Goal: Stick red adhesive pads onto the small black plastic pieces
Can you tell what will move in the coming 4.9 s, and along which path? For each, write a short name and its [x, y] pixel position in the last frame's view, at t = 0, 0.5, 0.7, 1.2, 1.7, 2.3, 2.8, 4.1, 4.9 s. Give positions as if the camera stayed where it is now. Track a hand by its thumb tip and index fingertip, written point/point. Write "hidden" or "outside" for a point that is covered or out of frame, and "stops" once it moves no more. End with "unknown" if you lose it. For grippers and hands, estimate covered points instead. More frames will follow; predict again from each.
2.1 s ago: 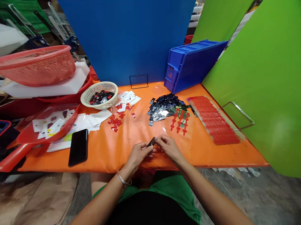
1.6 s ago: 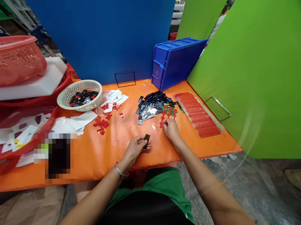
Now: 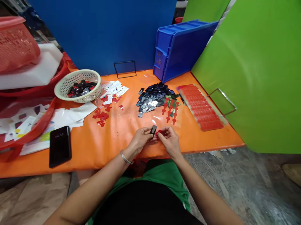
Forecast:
small black plastic piece: [153, 130] [151, 137] [151, 137] [151, 137] [151, 137] [151, 139] [151, 137] hidden hidden
red adhesive pad: [159, 132] [154, 137] [154, 137] [154, 137] [153, 137] [151, 137] [151, 136] hidden hidden
left hand: [156, 136]/[156, 129] [152, 143]/[155, 137] [152, 143]/[155, 137] [152, 143]/[156, 137] [153, 140]/[155, 138] [154, 138]/[156, 136] [155, 138]/[156, 136] [101, 88]/[99, 86] [145, 111]/[145, 112]
right hand: [158, 132]/[161, 131] [153, 137]/[156, 136] [152, 138]/[156, 136] [152, 138]/[156, 136] [152, 138]/[155, 137] [155, 134]/[155, 135] [154, 134]/[155, 134] [155, 130]/[155, 136] [155, 128]/[153, 133]

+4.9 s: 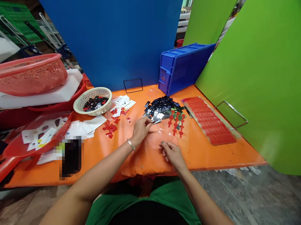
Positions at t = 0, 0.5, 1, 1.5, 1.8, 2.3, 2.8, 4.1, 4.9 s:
small black plastic piece: [151, 122] [141, 147] [139, 150] [156, 140] [165, 130] [167, 126] [167, 126] [161, 146] [162, 147]
red adhesive pad: [175, 131] [175, 131] [175, 131] [175, 131] [175, 129] [176, 129] [183, 131] [165, 146] [163, 145]
left hand: [151, 124]/[151, 124] [139, 148]/[141, 147] [137, 150]/[139, 151] [157, 141]/[156, 140] [167, 132]/[166, 130] [167, 128]/[167, 127] [168, 128]/[168, 128] [162, 151]/[164, 145] [163, 148]/[164, 145]
right hand: [162, 141]/[160, 146] [146, 147]/[143, 147] [147, 153]/[138, 150] [178, 130]/[175, 131] [176, 131]/[175, 132] [176, 131]/[174, 132] [180, 131]/[182, 131] [163, 146]/[166, 146] [166, 144]/[166, 145]

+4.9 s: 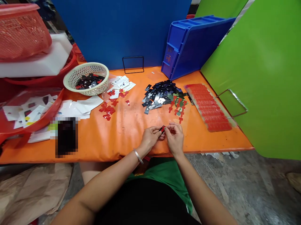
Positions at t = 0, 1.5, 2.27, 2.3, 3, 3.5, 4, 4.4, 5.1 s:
small black plastic piece: hidden hidden [159, 112] [160, 115] [158, 122] [159, 127] [168, 119] [174, 113] [173, 112]
red adhesive pad: [181, 119] [181, 119] [181, 119] [181, 119] [181, 119] [181, 119] [182, 119] [182, 116] [190, 118]
right hand: [166, 128]/[167, 129] [168, 124]/[167, 129] [168, 123]/[168, 120] [168, 123]/[168, 120] [162, 131]/[162, 134] [166, 132]/[159, 125] [185, 118]/[183, 119] [183, 119]/[181, 118] [191, 117]/[190, 117]

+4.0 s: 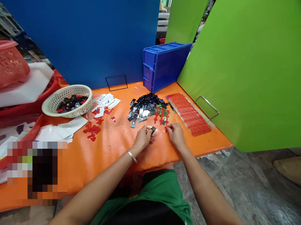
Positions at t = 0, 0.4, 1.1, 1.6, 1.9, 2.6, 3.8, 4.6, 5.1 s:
small black plastic piece: [153, 130] [158, 123] [157, 122] [152, 140] [151, 142] [150, 143] [151, 143] [151, 145] [150, 143]
red adhesive pad: [166, 128] [167, 125] [173, 126] [158, 140] [155, 143] [154, 143] [151, 142] stops
left hand: [152, 129]/[152, 130] [159, 122]/[158, 123] [160, 122]/[158, 122] [153, 144]/[154, 140] [151, 147]/[153, 142] [151, 147]/[153, 143] [152, 144]/[152, 143] [152, 146]/[154, 144] [149, 143]/[150, 141]
right hand: [169, 127]/[167, 128] [168, 128]/[166, 127] [173, 125]/[173, 126] [156, 140]/[160, 140] [152, 143]/[156, 142] [151, 143]/[155, 142] [154, 140]/[155, 141] [152, 141]/[153, 143] [155, 135]/[154, 143]

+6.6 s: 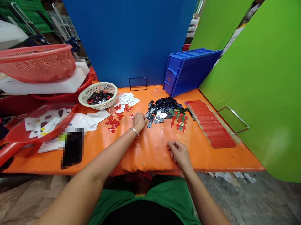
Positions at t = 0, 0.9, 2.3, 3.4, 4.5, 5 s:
small black plastic piece: [145, 117] [160, 135] [170, 118] [169, 119] [164, 144] [164, 144]
red adhesive pad: [178, 126] [178, 126] [180, 123] [189, 125] [168, 144] [167, 144]
left hand: [147, 119]/[146, 119] [154, 133]/[153, 138] [173, 121]/[173, 121] [172, 120]/[172, 120] [165, 151]/[168, 144] [166, 150]/[168, 144]
right hand: [169, 142]/[169, 147] [169, 138]/[168, 134] [179, 125]/[178, 126] [186, 125]/[187, 125] [166, 144]/[169, 144] [165, 144]/[169, 144]

